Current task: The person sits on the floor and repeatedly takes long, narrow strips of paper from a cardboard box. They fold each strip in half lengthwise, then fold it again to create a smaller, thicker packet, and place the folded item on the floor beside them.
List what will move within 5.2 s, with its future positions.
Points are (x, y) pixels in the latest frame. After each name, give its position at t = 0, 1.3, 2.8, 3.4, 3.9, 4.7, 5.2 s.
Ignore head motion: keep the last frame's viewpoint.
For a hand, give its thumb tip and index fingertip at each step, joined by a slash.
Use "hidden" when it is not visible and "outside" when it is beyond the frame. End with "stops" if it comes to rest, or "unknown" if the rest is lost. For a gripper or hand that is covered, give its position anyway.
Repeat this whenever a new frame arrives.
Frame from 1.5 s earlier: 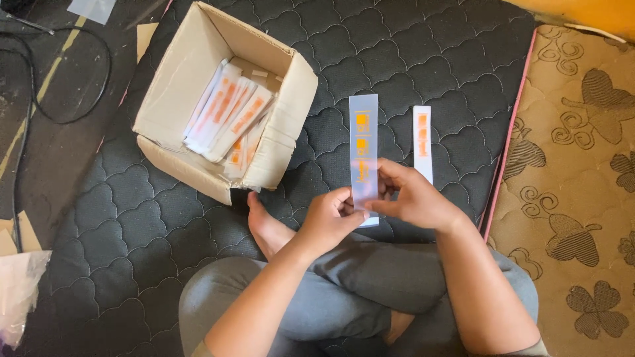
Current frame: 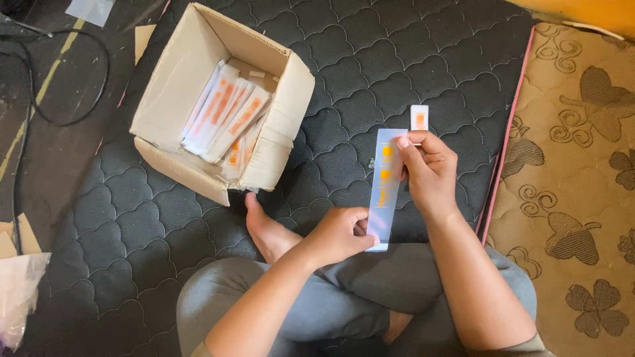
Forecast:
translucent strip with orange print: (385, 189) (354, 202) (387, 191) (385, 188) (384, 187) (465, 140) (429, 150)
left hand: (372, 239)/(369, 235) (362, 191)/(371, 200) (386, 250)/(376, 253) (384, 247)/(373, 251) (384, 245)/(375, 246) (413, 192)/(410, 184) (408, 191)/(404, 184)
right hand: (401, 141)/(394, 140) (367, 165)/(364, 166) (409, 137)/(404, 141) (399, 144)/(399, 141) (393, 154)/(395, 139) (510, 113)/(516, 110) (450, 125)/(449, 122)

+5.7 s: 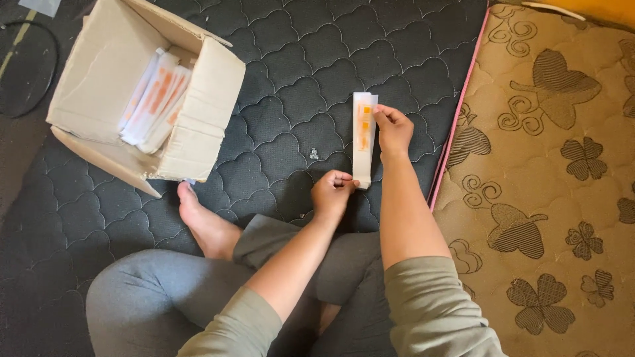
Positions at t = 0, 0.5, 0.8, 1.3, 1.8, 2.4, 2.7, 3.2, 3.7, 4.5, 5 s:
left hand: (356, 183)/(349, 178) (355, 178)/(350, 172) (355, 178)/(349, 172) (356, 180)/(350, 172) (356, 183)/(350, 168) (360, 182)/(352, 167) (362, 182)/(352, 166) (362, 182)/(353, 165) (365, 183)/(355, 163) (361, 181)/(352, 163) (295, 172)/(287, 154)
right hand: (373, 110)/(375, 106) (370, 103)/(370, 99) (366, 105)/(366, 100) (368, 107)/(372, 102) (370, 95)/(361, 91) (356, 102)/(361, 91) (351, 113)/(362, 96) (352, 112)/(362, 97) (353, 112)/(363, 98) (352, 109)/(363, 97) (311, 112)/(314, 84)

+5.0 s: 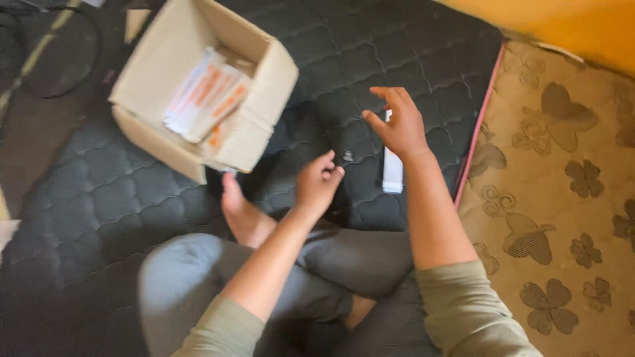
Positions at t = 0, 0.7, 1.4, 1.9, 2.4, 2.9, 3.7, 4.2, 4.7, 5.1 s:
translucent strip with orange print: (215, 109) (215, 109) (224, 103) (229, 104) (225, 103) (210, 74) (333, 153) (343, 153) (352, 170) (353, 176)
left hand: (341, 169)/(333, 153) (213, 112)/(209, 102) (214, 131)/(216, 120) (208, 125)/(214, 121) (194, 114)/(204, 114) (192, 89)/(196, 80) (275, 154)/(270, 137) (285, 149)/(279, 132) (301, 164)/(297, 145) (308, 172)/(304, 150)
right hand: (366, 115)/(373, 91) (209, 81)/(209, 77) (252, 90)/(251, 93) (255, 86)/(258, 95) (247, 100)/(252, 95) (249, 67)/(245, 61) (372, 158)/(378, 151) (339, 166)/(344, 143) (313, 177)/(314, 155) (312, 175)/(310, 160)

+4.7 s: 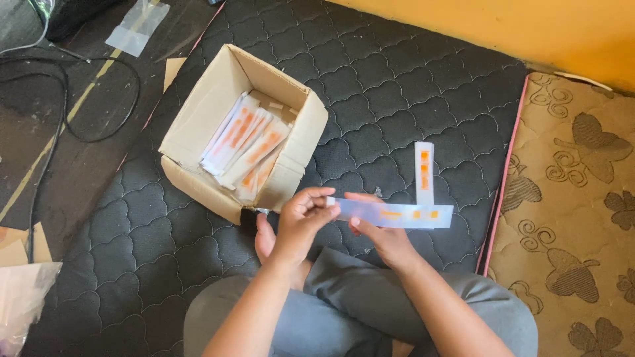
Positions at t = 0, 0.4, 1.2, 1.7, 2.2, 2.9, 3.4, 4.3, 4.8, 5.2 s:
translucent strip with orange print: (389, 214) (391, 221) (373, 202) (355, 191) (356, 187) (340, 193) (329, 215) (329, 204) (353, 194) (363, 191)
left hand: (339, 209)/(333, 190) (346, 218)/(340, 194) (316, 198)/(310, 179) (301, 190)/(292, 174) (296, 185)/(292, 163) (306, 202)/(312, 165) (360, 222)/(361, 197) (341, 199)/(353, 195) (327, 189)/(337, 185) (317, 189)/(327, 184)
right hand: (350, 222)/(349, 198) (349, 219)/(345, 203) (378, 202)/(372, 189) (411, 190)/(401, 177) (416, 190)/(405, 175) (400, 196)/(391, 182) (368, 213)/(355, 202) (390, 204)/(376, 193) (413, 196)/(403, 181) (426, 191)/(418, 177)

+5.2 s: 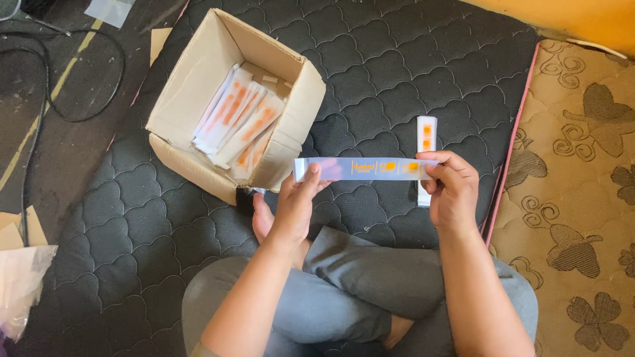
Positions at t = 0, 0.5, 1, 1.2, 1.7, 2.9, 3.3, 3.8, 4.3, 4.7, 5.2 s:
translucent strip with orange print: (364, 169) (368, 167) (366, 162) (368, 162) (408, 156) (395, 193) (389, 185) (380, 178) (376, 178) stops
left hand: (315, 167)/(326, 162) (314, 163)/(313, 159) (312, 166)/(309, 159) (312, 166)/(309, 159) (351, 200)/(349, 184) (392, 249)/(383, 246) (385, 240)/(377, 234) (374, 237)/(371, 230) (373, 234)/(369, 230) (368, 232)/(366, 228) (373, 240)/(368, 238)
right hand: (430, 168)/(422, 154) (431, 168)/(424, 152) (421, 162)/(418, 146) (424, 161)/(429, 142) (459, 116)/(474, 93) (404, 138)/(401, 120) (409, 155)/(394, 120) (383, 198)/(369, 173) (377, 224)/(349, 189) (378, 223)/(350, 193) (377, 207)/(365, 192)

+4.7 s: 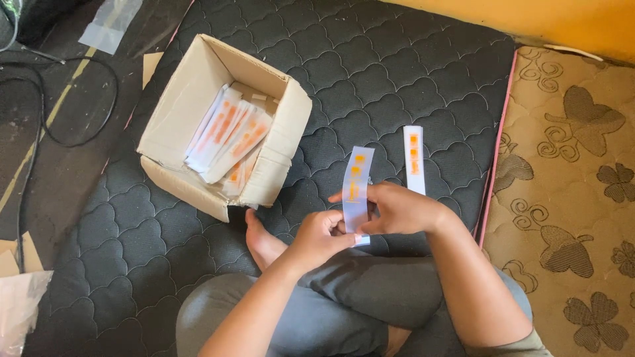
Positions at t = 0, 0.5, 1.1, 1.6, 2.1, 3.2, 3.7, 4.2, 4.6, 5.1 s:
translucent strip with orange print: (355, 193) (359, 191) (364, 198) (373, 206) (367, 206) (346, 211) (359, 216) (371, 206) stops
left hand: (355, 241)/(353, 237) (360, 248)/(355, 246) (361, 255)/(354, 253) (365, 263)/(358, 259) (374, 237)/(379, 230) (354, 203)/(361, 214) (367, 224)/(370, 228) (375, 265)/(375, 264) (370, 264)/(373, 263) (372, 261)/(373, 263)
right hand: (363, 231)/(335, 203) (361, 216)/(349, 201) (360, 193)/(356, 178) (381, 149)/(373, 155) (375, 152)/(362, 154) (345, 177)/(335, 175) (364, 157)/(354, 154) (376, 147)/(368, 146) stops

